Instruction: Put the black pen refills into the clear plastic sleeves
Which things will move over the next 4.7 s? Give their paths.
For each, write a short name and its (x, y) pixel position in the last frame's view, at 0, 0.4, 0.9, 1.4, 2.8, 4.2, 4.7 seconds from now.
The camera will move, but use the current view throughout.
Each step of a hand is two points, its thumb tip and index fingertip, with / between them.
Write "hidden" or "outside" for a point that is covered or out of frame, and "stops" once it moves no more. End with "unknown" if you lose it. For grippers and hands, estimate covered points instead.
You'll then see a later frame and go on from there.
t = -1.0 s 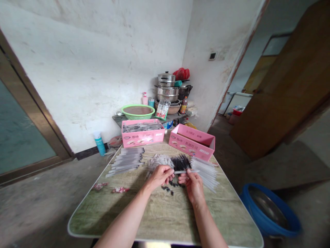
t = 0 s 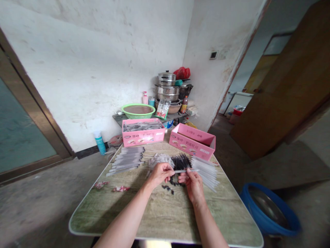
clear plastic pen sleeve: (179, 172) (179, 171) (178, 171) (132, 152) hidden hidden hidden
clear plastic pen sleeve: hidden hidden hidden hidden (186, 175) (188, 172) (181, 172)
left hand: (176, 172)/(173, 174) (176, 171)/(173, 176) (175, 172)/(173, 172) (127, 151)/(128, 150) (159, 182)/(162, 178) (170, 171)/(171, 171) (173, 174)/(173, 174)

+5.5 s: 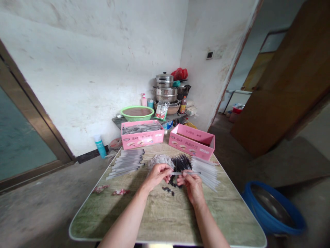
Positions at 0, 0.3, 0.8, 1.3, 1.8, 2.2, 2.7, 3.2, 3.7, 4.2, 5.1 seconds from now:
left hand: (172, 171)/(173, 172) (173, 172)/(173, 173) (176, 173)/(175, 175) (175, 168)/(175, 172) (175, 170)/(174, 176) (177, 170)/(176, 175) (178, 171)/(178, 174) (178, 173)/(179, 172) (177, 172)/(177, 174) (180, 175)/(181, 177) (178, 173)/(178, 171)

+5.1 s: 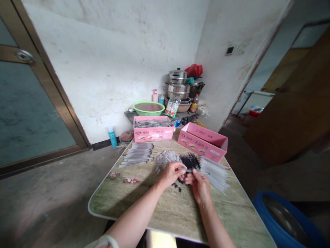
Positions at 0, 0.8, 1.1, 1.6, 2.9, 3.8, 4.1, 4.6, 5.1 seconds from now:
clear plastic pen sleeve: hidden hidden hidden hidden hidden (199, 178) (205, 174) (201, 173) (180, 176)
black pen refill: hidden hidden hidden hidden (168, 162) (171, 165) (180, 170) (181, 172) hidden
left hand: (188, 171)/(187, 169) (132, 153)/(134, 150) (165, 158)/(168, 154) (169, 171)/(172, 171) (171, 157)/(172, 159) (178, 165)/(181, 168) (181, 172)/(183, 174) (182, 174)/(183, 176) (172, 156)/(183, 161)
right hand: (193, 170)/(190, 174) (194, 171)/(190, 172) (199, 171)/(195, 175) (184, 174)/(185, 177) (208, 180)/(209, 180) (204, 172)/(204, 177) (211, 174)/(212, 180) (207, 173)/(207, 175) (188, 174)/(188, 175)

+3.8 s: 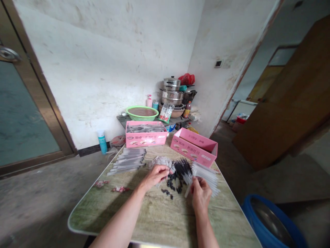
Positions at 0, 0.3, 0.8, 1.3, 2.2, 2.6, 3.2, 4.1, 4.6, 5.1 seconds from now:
clear plastic pen sleeve: (190, 184) (196, 180) (192, 179) (171, 183) (188, 178) (187, 178) (185, 176) stops
black pen refill: (162, 172) (171, 177) (173, 178) hidden hidden hidden hidden hidden hidden hidden
left hand: (170, 171)/(173, 174) (173, 179)/(175, 180) (173, 180)/(175, 182) (164, 161)/(175, 166) (170, 183)/(173, 184) (171, 171)/(171, 171) (173, 173)/(174, 172) (172, 174)/(171, 173) (172, 174)/(171, 173) (172, 173)/(170, 169)
right hand: (195, 177)/(195, 183) (202, 180)/(203, 186) (198, 178)/(198, 181) (179, 181)/(179, 181) (192, 179)/(192, 179) (192, 179)/(191, 179) (191, 177)/(190, 178) stops

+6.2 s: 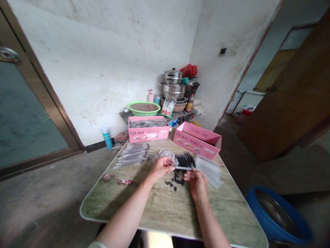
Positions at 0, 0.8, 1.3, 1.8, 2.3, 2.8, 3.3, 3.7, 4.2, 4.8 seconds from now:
clear plastic pen sleeve: (186, 168) (186, 169) (186, 170) (189, 169) (188, 166) (186, 167) (182, 170) (180, 170) (178, 169) (175, 169)
left hand: (176, 167)/(174, 165) (176, 167)/(173, 173) (176, 170)/(179, 170) (173, 165)/(172, 164) (172, 171)/(173, 169) (173, 172)/(174, 171) (167, 158)/(168, 157) (170, 161)/(170, 159) (169, 160)/(170, 159) (172, 160)/(172, 161)
right hand: (193, 169)/(193, 171) (193, 169)/(192, 171) (192, 169)/(190, 173) (186, 171)/(185, 175) (188, 170)/(187, 172) (189, 170)/(188, 172) (187, 171)/(187, 175) (185, 172)/(185, 176) (183, 172)/(182, 176) (178, 175)/(179, 183)

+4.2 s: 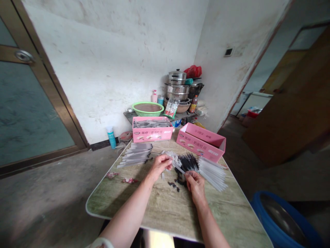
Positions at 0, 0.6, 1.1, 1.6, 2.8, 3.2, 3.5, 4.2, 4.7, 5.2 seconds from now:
clear plastic pen sleeve: (181, 170) (178, 170) (174, 164) (127, 149) hidden hidden hidden hidden hidden hidden
clear plastic pen sleeve: hidden hidden hidden hidden hidden hidden hidden hidden (200, 176) (193, 172)
black pen refill: hidden hidden hidden hidden (174, 164) (170, 161) (168, 160) (165, 158) (169, 161) (172, 164)
translucent pen cap: (172, 163) (173, 162) (166, 156) hidden hidden hidden hidden hidden hidden hidden
left hand: (173, 161)/(173, 160) (175, 161)/(175, 162) (165, 153)/(166, 152) (128, 150)/(126, 148) (175, 167)/(181, 164) (173, 162)/(174, 163) (172, 161)/(172, 161) (170, 157)/(169, 157) (174, 161)/(173, 161) (175, 162)/(172, 161)
right hand: (186, 173)/(185, 177) (181, 175)/(181, 184) (182, 174)/(180, 175) (184, 174)/(182, 174) (187, 175)/(184, 174) (205, 176)/(207, 175) (206, 180)/(208, 179) (206, 178)/(207, 181) (206, 171)/(204, 176) (199, 173)/(199, 173)

